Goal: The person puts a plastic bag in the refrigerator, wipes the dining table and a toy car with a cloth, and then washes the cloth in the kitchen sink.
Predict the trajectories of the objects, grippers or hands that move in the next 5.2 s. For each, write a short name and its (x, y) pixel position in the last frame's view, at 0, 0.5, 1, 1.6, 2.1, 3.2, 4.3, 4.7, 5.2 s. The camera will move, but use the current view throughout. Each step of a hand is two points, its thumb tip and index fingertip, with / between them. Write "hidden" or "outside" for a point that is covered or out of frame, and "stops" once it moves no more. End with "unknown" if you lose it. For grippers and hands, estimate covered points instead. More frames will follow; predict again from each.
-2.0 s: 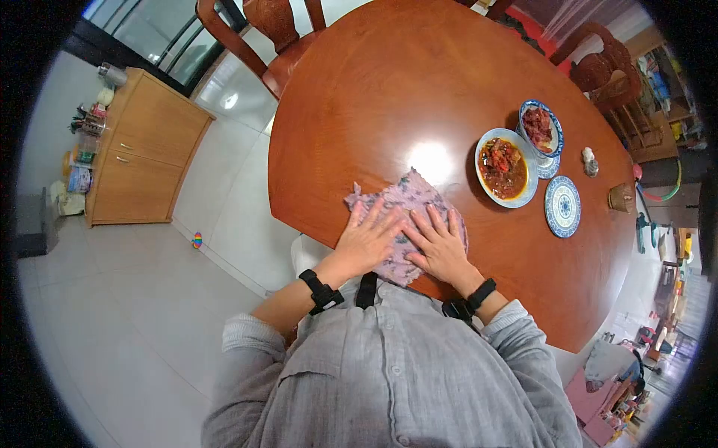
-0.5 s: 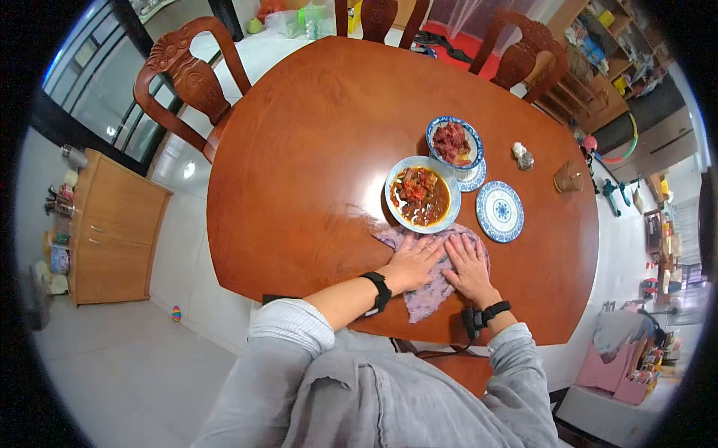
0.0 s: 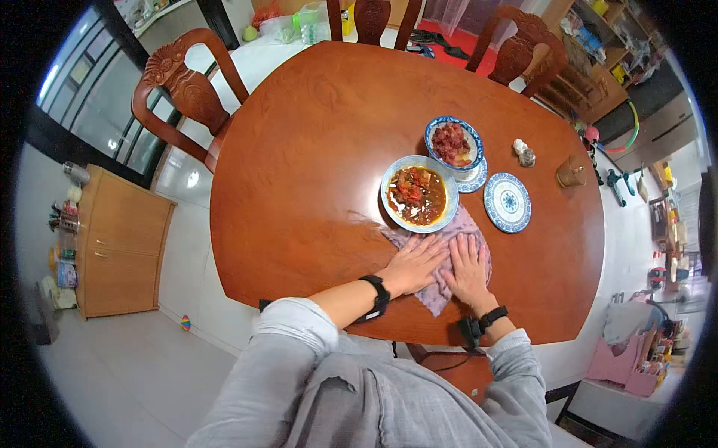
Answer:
pink floral cloth: (442, 260) (328, 245) (339, 240) (350, 221) (367, 214) (307, 183) (268, 150) (281, 113) (272, 156)
bowl of tomato stew: (418, 195) (418, 195) (420, 196) (497, 221) (503, 207) stops
left hand: (433, 277)/(445, 247) (325, 269)/(327, 232) (353, 270)/(365, 244) (372, 245)/(379, 219) (391, 239)/(398, 210) (313, 213)/(318, 184) (269, 172)/(274, 145) (282, 129)/(284, 110) (264, 185)/(271, 163)
right hand: (443, 270)/(454, 239) (335, 258)/(342, 227) (431, 225)/(436, 223) (503, 251)/(505, 246) (439, 237)/(443, 225) (319, 218)/(331, 190) (266, 179)/(274, 149) (282, 135)/(290, 113) (266, 192)/(279, 165)

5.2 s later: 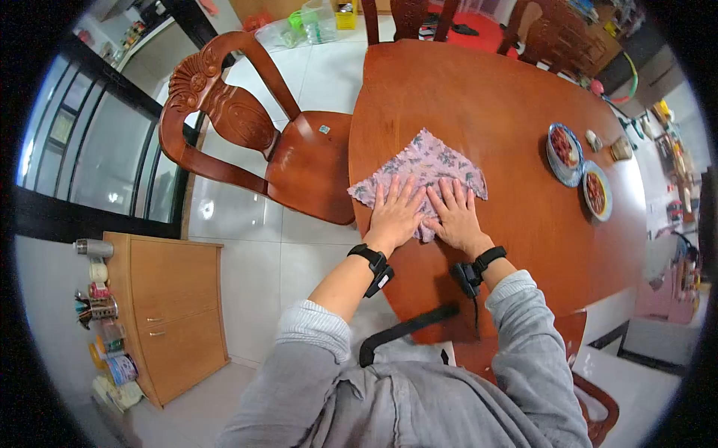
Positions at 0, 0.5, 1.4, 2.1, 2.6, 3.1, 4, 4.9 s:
pink floral cloth: (421, 179) (416, 255) (335, 339) (316, 344) (291, 330) (225, 265) hidden (250, 16)
left hand: (421, 213)/(421, 186) (398, 283)/(404, 268) (324, 322)/(337, 322) (305, 328)/(324, 330) (272, 321)/(279, 315) (214, 253)/(222, 251) (181, 121)/(187, 116) (252, 15)/(250, 18)
right hand: (425, 220)/(431, 187) (401, 295)/(411, 269) (349, 359)/(345, 346) (356, 391)/(353, 383) (366, 348)/(360, 344) (229, 274)/(232, 248) (177, 122)/(179, 112) (246, 21)/(243, 17)

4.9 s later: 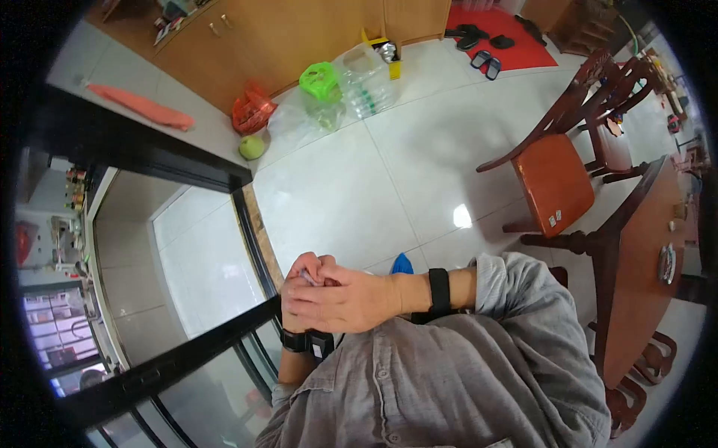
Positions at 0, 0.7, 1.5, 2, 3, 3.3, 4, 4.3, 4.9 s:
pink floral cloth: (309, 277) (284, 73) (376, 107) (499, 116) (595, 116) (601, 115) (606, 84) (623, 92) (646, 105)
carved wooden chair with two small stickers: (555, 170) (555, 170) (555, 170) (555, 170) (575, 155) (574, 156) (567, 167) stops
carved wooden chair with a sheep-shaped decoration: (613, 129) (613, 129) (613, 129) (613, 129) (613, 129) (613, 129) (613, 129) (613, 129) (633, 118)
left hand: (307, 269)/(308, 274) (288, 72)/(291, 68) (354, 113)/(349, 118) (499, 129)/(493, 130) (604, 127)/(595, 121) (602, 124)/(600, 117) (611, 92)/(609, 93) (622, 97)/(621, 101) (651, 109)/(652, 118)
right hand: (329, 315)/(310, 308) (300, 82)/(283, 72) (375, 90)/(365, 96) (483, 98)/(488, 106) (581, 130)/(580, 140) (566, 115)/(563, 127) (607, 80)/(608, 87) (619, 79)/(623, 90) (630, 89)/(631, 99)

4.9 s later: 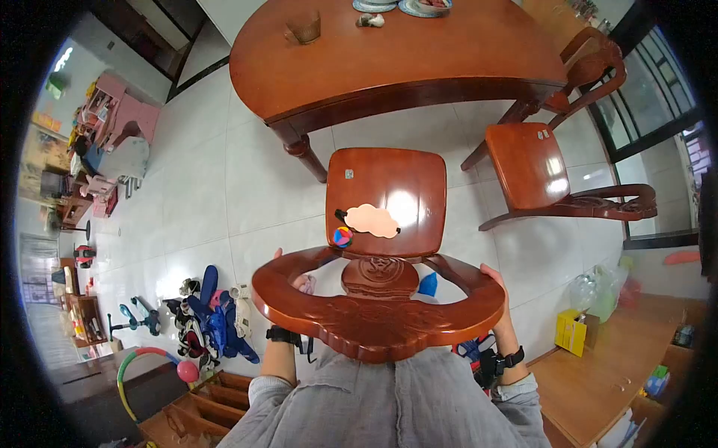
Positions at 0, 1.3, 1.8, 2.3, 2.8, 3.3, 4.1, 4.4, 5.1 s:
pink floral cloth: (303, 283) hidden hidden (308, 209) (521, 223) hidden hidden hidden hidden
carved wooden chair with two small stickers: (544, 188) (544, 188) (544, 188) (544, 188) (558, 199) (544, 207) (501, 208) (486, 189) (466, 156)
carved wooden chair with a sheep-shaped decoration: (381, 252) (369, 180) (369, 154) (368, 147) stops
left hand: (293, 273)/(284, 252) (277, 190)/(285, 189) (286, 154)/(284, 151) (306, 196)/(294, 188) (523, 200)/(513, 199) (550, 210)/(547, 208) (495, 187)/(496, 192) (482, 178)/(486, 183) (441, 125)/(448, 125)
right hand: (472, 292)/(483, 267) (468, 174)/(475, 160) (457, 130)/(460, 118) (520, 156)/(526, 134) (651, 217)/(649, 214) (644, 188)/(640, 190) (625, 199)/(619, 202) (615, 168)/(609, 173) (585, 98)/(580, 103)

